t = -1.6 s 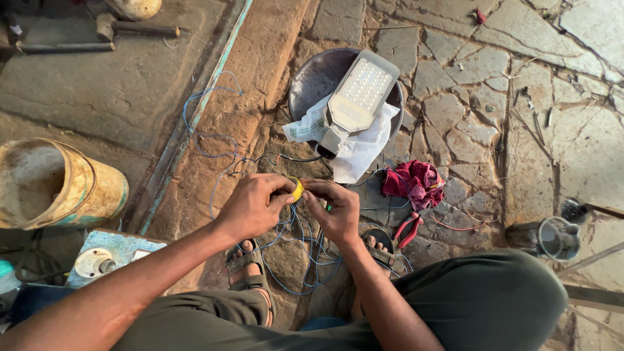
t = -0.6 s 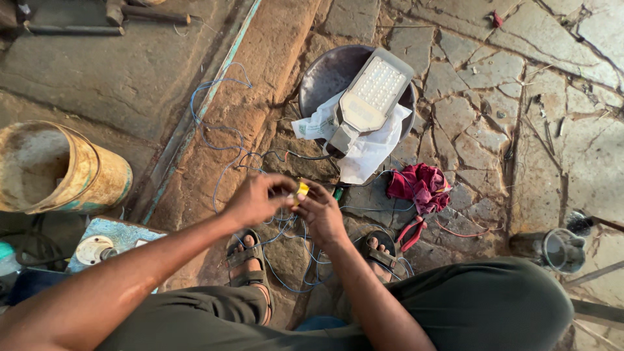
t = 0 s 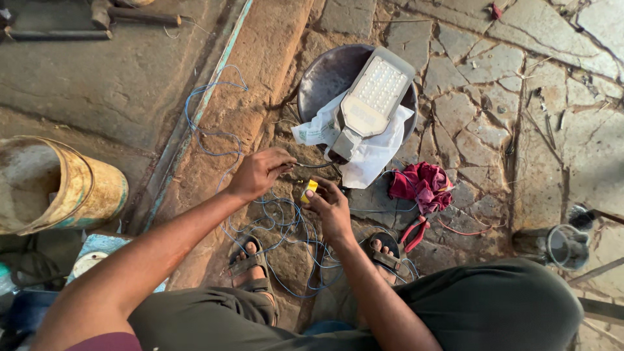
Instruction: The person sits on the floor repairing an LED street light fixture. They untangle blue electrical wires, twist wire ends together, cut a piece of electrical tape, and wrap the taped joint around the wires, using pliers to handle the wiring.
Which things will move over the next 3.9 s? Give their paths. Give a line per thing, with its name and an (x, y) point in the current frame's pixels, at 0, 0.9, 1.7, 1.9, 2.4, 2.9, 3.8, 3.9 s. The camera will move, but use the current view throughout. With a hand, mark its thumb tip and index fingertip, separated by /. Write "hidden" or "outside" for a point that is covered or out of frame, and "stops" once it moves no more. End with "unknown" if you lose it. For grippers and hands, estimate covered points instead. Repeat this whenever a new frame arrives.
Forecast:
yellow electrical tape roll: (309, 191) (302, 186) (296, 182) (299, 185) (293, 165) (299, 177) (302, 172) (305, 174)
tangled blue electrical wire: (283, 216) (287, 217) (287, 218) (287, 220) (289, 222) (290, 223) stops
left hand: (289, 169)/(294, 159) (293, 172)/(293, 168) (295, 172)/(295, 170) (295, 172)/(296, 170) (281, 182)/(280, 183) (295, 180)/(291, 180) (299, 182)/(296, 179) (304, 179)/(298, 179)
right hand: (310, 192)/(312, 178) (301, 192)/(303, 173) (295, 187)/(299, 170) (299, 189)/(299, 178) (296, 168)/(297, 171) (300, 188)/(298, 168) (307, 178)/(300, 164) (308, 180)/(303, 167)

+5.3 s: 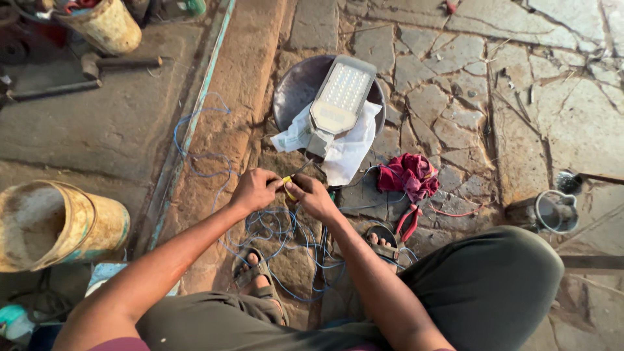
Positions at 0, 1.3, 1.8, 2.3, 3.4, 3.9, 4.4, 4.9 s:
yellow electrical tape roll: (290, 187) (322, 181) (344, 112) (346, 117) stops
tangled blue electrical wire: (278, 224) (273, 220) (280, 226) (279, 232) (270, 233) (249, 223) (253, 223) (267, 225)
left hand: (281, 182)/(279, 183) (294, 169)/(291, 178) (264, 174)/(279, 191) (271, 206)/(271, 215) (212, 212)/(205, 216) (214, 183)/(212, 198) (216, 166)/(212, 181) (206, 167)/(198, 168)
right hand: (287, 185)/(289, 190) (321, 186)/(315, 168) (336, 124)/(347, 108) (290, 198)/(283, 187) (295, 350)/outside (250, 257)/(265, 223) (285, 224)/(277, 217) (501, 225)/(495, 214)

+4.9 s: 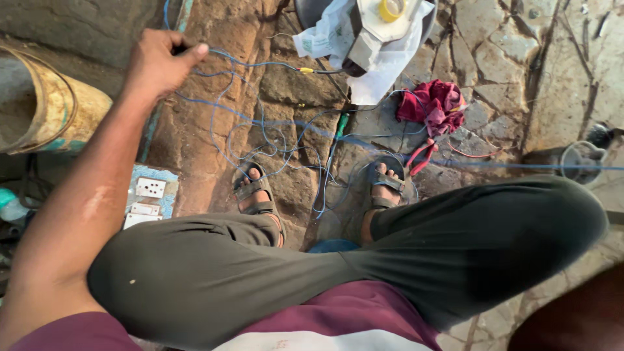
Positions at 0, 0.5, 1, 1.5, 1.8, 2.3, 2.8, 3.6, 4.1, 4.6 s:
red-handled pliers: (423, 154) (423, 154) (423, 154) (431, 144) (429, 147) (449, 128) (608, 42) (324, 141) (322, 144) (325, 146)
tangled blue electrical wire: (278, 132) (299, 149) (322, 151) (309, 142) (311, 144) (295, 150) (292, 155) (289, 148) (295, 152) (300, 156)
left hand: (205, 53)/(194, 55) (289, 104)/(300, 92) (303, 135)/(311, 132) (244, 139)/(241, 142) (174, 146)/(175, 145) (99, 134)/(103, 129) (213, 46)/(215, 48) (295, 124)/(299, 120) (302, 123)/(300, 123) (309, 131)/(296, 138)
right hand: (567, 161)/(560, 148) (356, 142)/(355, 136) (347, 123)/(349, 125) (419, 144)/(429, 147) (416, 148)/(431, 154) (436, 131)/(455, 143) (524, 78)/(554, 59) (334, 190)/(309, 144) (334, 187)/(310, 168) (330, 185)/(312, 171)

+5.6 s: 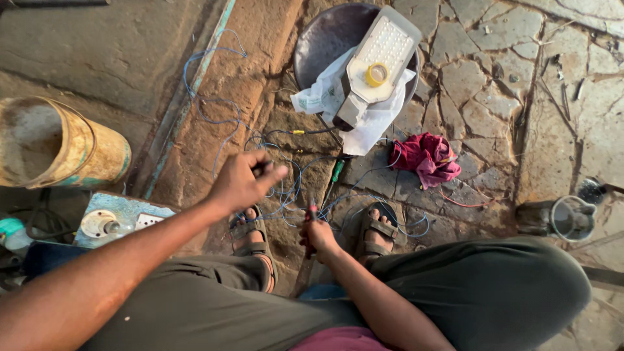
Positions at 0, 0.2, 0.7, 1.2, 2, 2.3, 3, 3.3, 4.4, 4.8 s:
red-handled pliers: (311, 220) (307, 236) (308, 234) (315, 208) (339, 142) (337, 145) (341, 146) (344, 141) (366, 163) (365, 163)
tangled blue electrical wire: (285, 195) (274, 192) (274, 188) (273, 183) (285, 185) (283, 186) (288, 187) (285, 186) (291, 190) (291, 190)
left hand: (279, 171)/(259, 179) (261, 171)/(258, 178) (282, 145)/(284, 138) (283, 127)/(278, 124) (300, 158)/(302, 161) (300, 160)/(300, 166) (303, 154)/(300, 151) (310, 142)/(311, 141) (344, 133)/(346, 146) (348, 140)/(341, 149)
right hand: (305, 228)/(303, 224) (306, 246)/(312, 248) (310, 250)/(315, 248) (307, 228)/(306, 228) (302, 162)/(316, 148) (301, 166)/(315, 152) (311, 154)/(311, 161) (317, 152)/(319, 153) (364, 203)/(351, 180) (374, 198)/(363, 191)

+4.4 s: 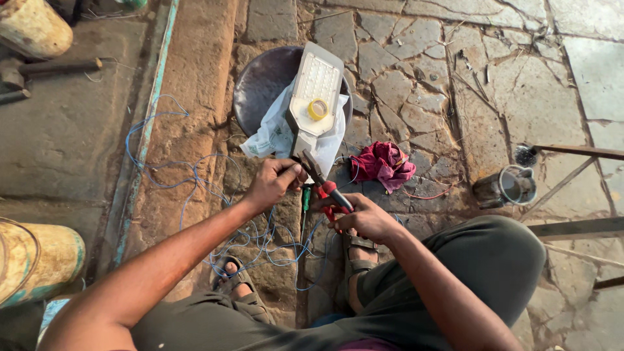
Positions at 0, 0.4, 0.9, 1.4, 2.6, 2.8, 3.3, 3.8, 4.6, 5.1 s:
red-handled pliers: (327, 188) (327, 188) (327, 191) (321, 243) (289, 295) stops
tangled blue electrical wire: (261, 234) (261, 234) (261, 234) (261, 234) (249, 235) (241, 232) (251, 228) (249, 234) (252, 228) (251, 229)
left hand: (299, 166)/(304, 178) (304, 172)/(300, 182) (306, 173)/(285, 183) (294, 182)/(273, 180) (219, 209)/(222, 205) (201, 195)/(207, 194) (256, 171)/(257, 165) (262, 182)/(263, 177) (268, 176)/(270, 172) (271, 179)/(273, 175)
right hand: (336, 227)/(317, 209) (344, 218)/(332, 215) (332, 221)/(316, 196) (316, 259)/(312, 258) (283, 215)/(286, 214) (263, 181)/(266, 169) (265, 176)/(267, 169) (284, 148)/(284, 140) (287, 179)/(282, 173) (299, 177)/(277, 172)

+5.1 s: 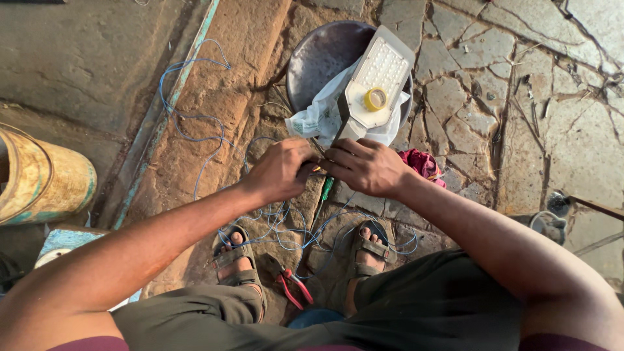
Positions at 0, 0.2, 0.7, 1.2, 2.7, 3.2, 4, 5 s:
right hand: (342, 170)/(322, 160) (340, 173)/(326, 162) (326, 171)/(329, 163) (338, 173)/(326, 158) (335, 175)/(325, 163) (331, 173)/(331, 161) (332, 174)/(327, 163) (324, 169)/(328, 162)

